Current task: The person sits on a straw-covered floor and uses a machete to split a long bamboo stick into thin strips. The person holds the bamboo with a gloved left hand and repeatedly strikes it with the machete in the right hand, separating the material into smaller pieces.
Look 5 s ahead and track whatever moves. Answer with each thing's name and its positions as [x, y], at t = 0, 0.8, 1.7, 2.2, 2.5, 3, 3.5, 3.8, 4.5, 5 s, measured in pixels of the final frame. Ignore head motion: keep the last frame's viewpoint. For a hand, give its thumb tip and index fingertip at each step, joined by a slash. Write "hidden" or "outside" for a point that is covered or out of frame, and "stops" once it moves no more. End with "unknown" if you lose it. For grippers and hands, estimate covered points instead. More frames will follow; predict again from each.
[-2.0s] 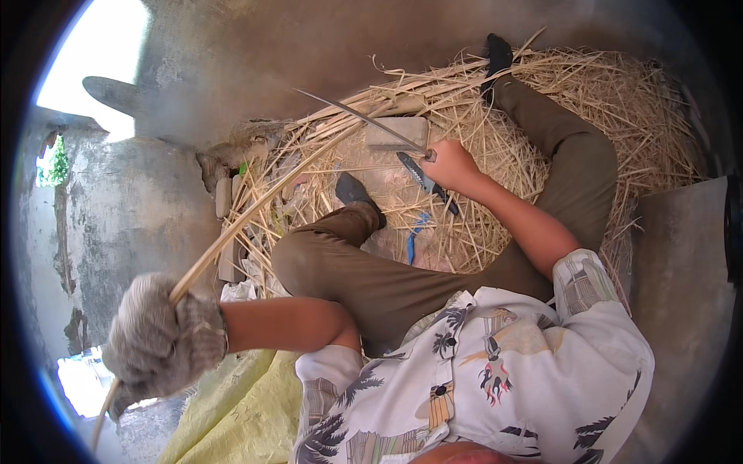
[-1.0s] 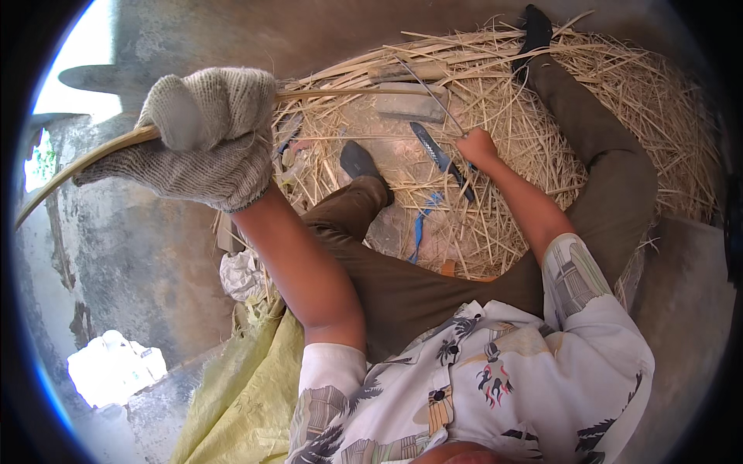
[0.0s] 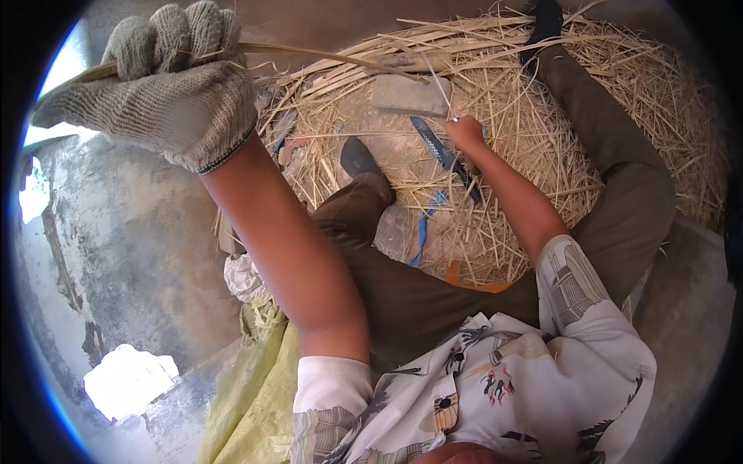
long bamboo strip: [258, 48] [239, 70] [228, 92] [241, 94] [244, 83] [248, 80] [256, 70] [255, 78] [250, 82] [254, 96]
machete with wooden handle: [442, 93] [423, 66] [434, 52] [430, 87] [431, 81] [431, 85] [450, 87] [447, 86] [436, 90] [436, 96]
left hand: [56, 139]/[127, 92] [77, 158]/[136, 116] [82, 178]/[143, 135] [77, 186]/[159, 128] [69, 172]/[150, 116] [72, 155]/[155, 104] [78, 131]/[152, 101] [87, 132]/[161, 101] [61, 196]/[143, 130] [73, 194]/[141, 148]
right hand: [447, 122]/[455, 130] [426, 109]/[432, 114] [437, 100]/[443, 106] [444, 134]/[449, 143] [442, 126]/[451, 137] [446, 136]/[454, 143] [450, 123]/[457, 133] [450, 129]/[458, 139] [444, 133]/[454, 139] [454, 129]/[463, 135]

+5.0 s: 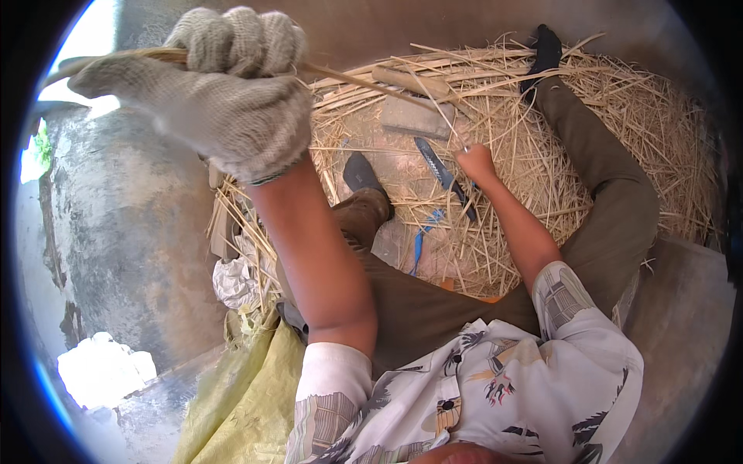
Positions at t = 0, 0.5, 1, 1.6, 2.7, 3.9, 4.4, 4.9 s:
long bamboo strip: [316, 70] [179, 167] [234, 153] [286, 91] [340, 46] [296, 60] [299, 65] [320, 62]
machete with wooden handle: [443, 116] [490, 63] [462, 116] [429, 140] [472, 96] [459, 99] [445, 126] [452, 129]
left hand: [102, 117]/[197, 86] [54, 345]/[93, 333] [64, 247]/[145, 190] [87, 165]/[177, 123] [105, 70]/[213, 48] [88, 106]/[178, 75] [90, 109]/[187, 79] [101, 106]/[205, 75]
right hand: [458, 149]/[465, 155] [466, 103]/[472, 115] [472, 168]/[480, 180] [449, 188]/[454, 196] [457, 144]/[462, 155] [449, 147]/[457, 160] [445, 168]/[454, 175] [452, 176]/[459, 184]

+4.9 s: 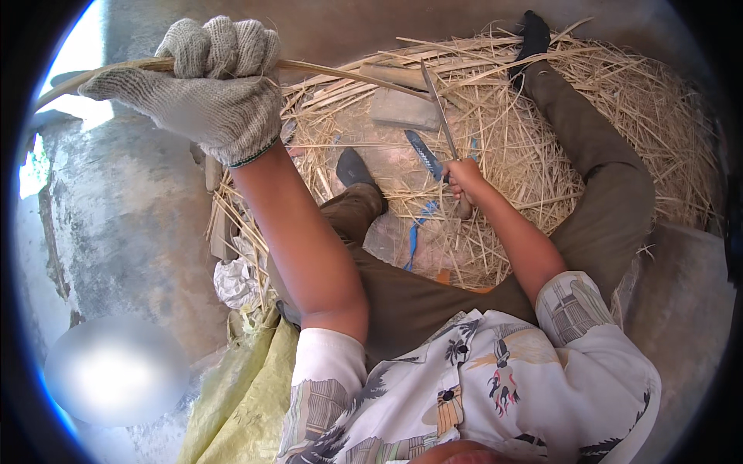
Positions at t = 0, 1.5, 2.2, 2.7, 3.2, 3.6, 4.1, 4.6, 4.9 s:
long bamboo strip: [293, 65] [294, 61] [292, 67] [278, 66] [138, 68] [270, 73] [267, 78] [284, 69] [296, 63]
machete with wooden handle: [442, 121] [443, 119] [444, 92] [426, 125] [424, 126] [427, 120] [432, 115] [433, 100] [444, 91]
left hand: [94, 122]/[186, 87] [92, 115]/[181, 82] [76, 64]/[182, 50] [85, 110]/[173, 82] [84, 128]/[169, 94] [80, 129]/[175, 86] [54, 180]/[135, 132] [83, 147]/[173, 103] [92, 122]/[186, 90]
right hand: [444, 168]/[452, 176] [444, 166]/[454, 169] [433, 141]/[444, 153] [430, 167]/[447, 166] [440, 161]/[447, 170] [430, 164]/[438, 168] [441, 162]/[447, 169] [437, 147]/[444, 154] [441, 140]/[447, 149]

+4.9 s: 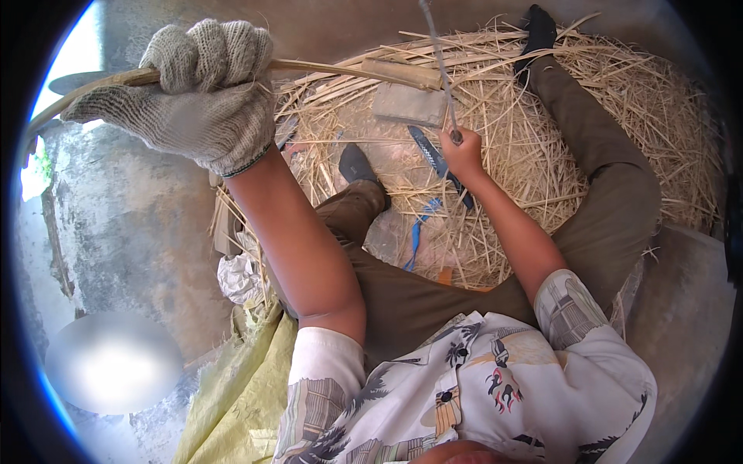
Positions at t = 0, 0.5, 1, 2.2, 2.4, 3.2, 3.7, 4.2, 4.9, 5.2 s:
long bamboo strip: [286, 64] [288, 61] [284, 54] [284, 54] [297, 47] [290, 56] [261, 76] [270, 70] [254, 78] [255, 79]
machete with wooden handle: [446, 87] [431, 102] [434, 68] [438, 109] [441, 111] [437, 117] [447, 86] [425, 123] [457, 83] [425, 118]
left hand: [85, 133]/[176, 97] [75, 138]/[173, 94] [79, 127]/[170, 83] [79, 118]/[179, 71] [73, 119]/[187, 67] [72, 123]/[169, 78] [77, 142]/[169, 93] [73, 143]/[167, 89] [79, 151]/[159, 110] [79, 151]/[158, 113]
right hand: [443, 137]/[450, 146] [445, 153]/[452, 155] [440, 123]/[447, 131] [452, 151]/[461, 160] [436, 155]/[449, 164] [453, 155]/[461, 161] [450, 128]/[463, 135] [442, 166]/[449, 173] [436, 138]/[446, 149] [437, 162]/[446, 169]

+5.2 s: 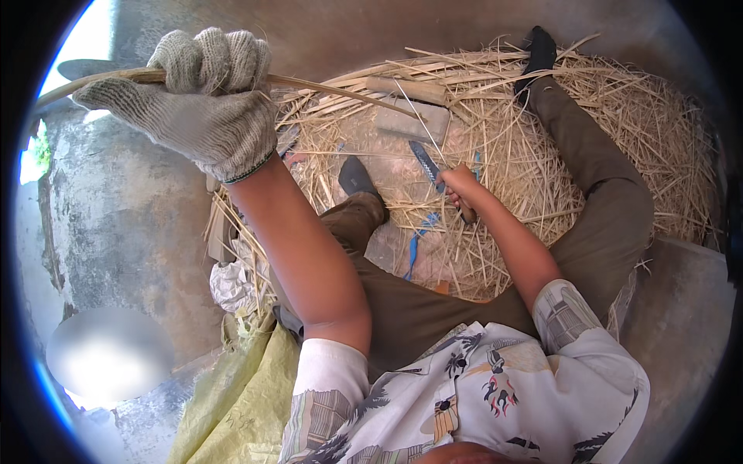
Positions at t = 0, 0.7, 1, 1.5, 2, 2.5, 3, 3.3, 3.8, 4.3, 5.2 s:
long bamboo strip: [283, 80] [298, 78] [298, 74] [284, 81] [298, 73] [284, 84] [294, 84] [292, 86] [294, 82] [253, 104] [210, 183]
machete with wooden handle: [428, 133] [434, 137] [431, 135] [437, 101] [434, 133] [421, 99] [434, 136] [429, 117] [437, 136] [387, 132] [416, 115]
left hand: [92, 130]/[181, 102] [86, 123]/[190, 91] [88, 123]/[188, 88] [79, 116]/[194, 77] [83, 116]/[186, 86] [91, 71]/[176, 83] [81, 95]/[185, 90] [88, 72]/[179, 82] [87, 119]/[192, 93] [48, 195]/[133, 147] unknown
right hand: [438, 177]/[447, 184] [446, 176]/[452, 183] [437, 185]/[446, 188] [438, 155]/[445, 161] [438, 183]/[450, 182] [431, 151]/[440, 158] [440, 184]/[451, 186] [439, 171]/[448, 177] [444, 182]/[449, 187] [427, 179]/[434, 177] [427, 164]/[435, 169]

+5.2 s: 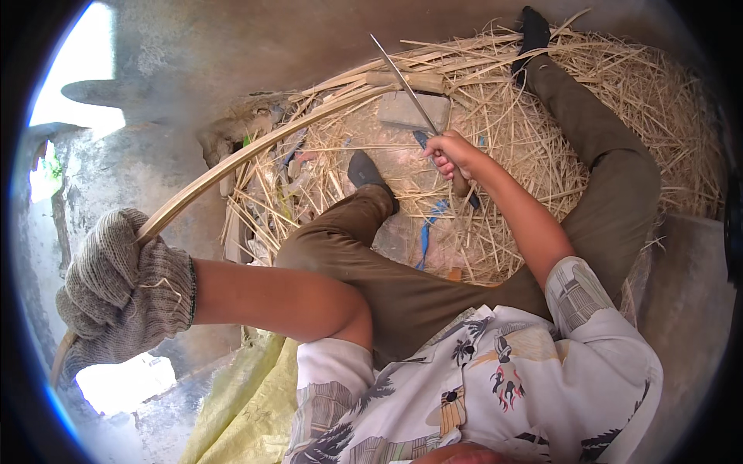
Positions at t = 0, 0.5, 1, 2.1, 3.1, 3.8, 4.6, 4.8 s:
long bamboo strip: [215, 174] [215, 165] [201, 190] [258, 95] [257, 134] [259, 147] [262, 148] [264, 141]
machete with wooden handle: [416, 102] [373, 107] [424, 91] [412, 121] [393, 129] [393, 124] [353, 148] [388, 134]
left hand: [69, 367]/[99, 332] [67, 338]/[102, 305] [85, 375]/[113, 349] [83, 147]/[159, 111] [101, 196]/[158, 190] [119, 199]/[171, 202] stops
right hand: [431, 149]/[439, 153] [417, 148]/[427, 146] [420, 137]/[436, 139] [435, 162]/[443, 172] [422, 171]/[429, 175] [414, 167]/[422, 173] [396, 180]/[410, 184] [407, 182]/[417, 189]

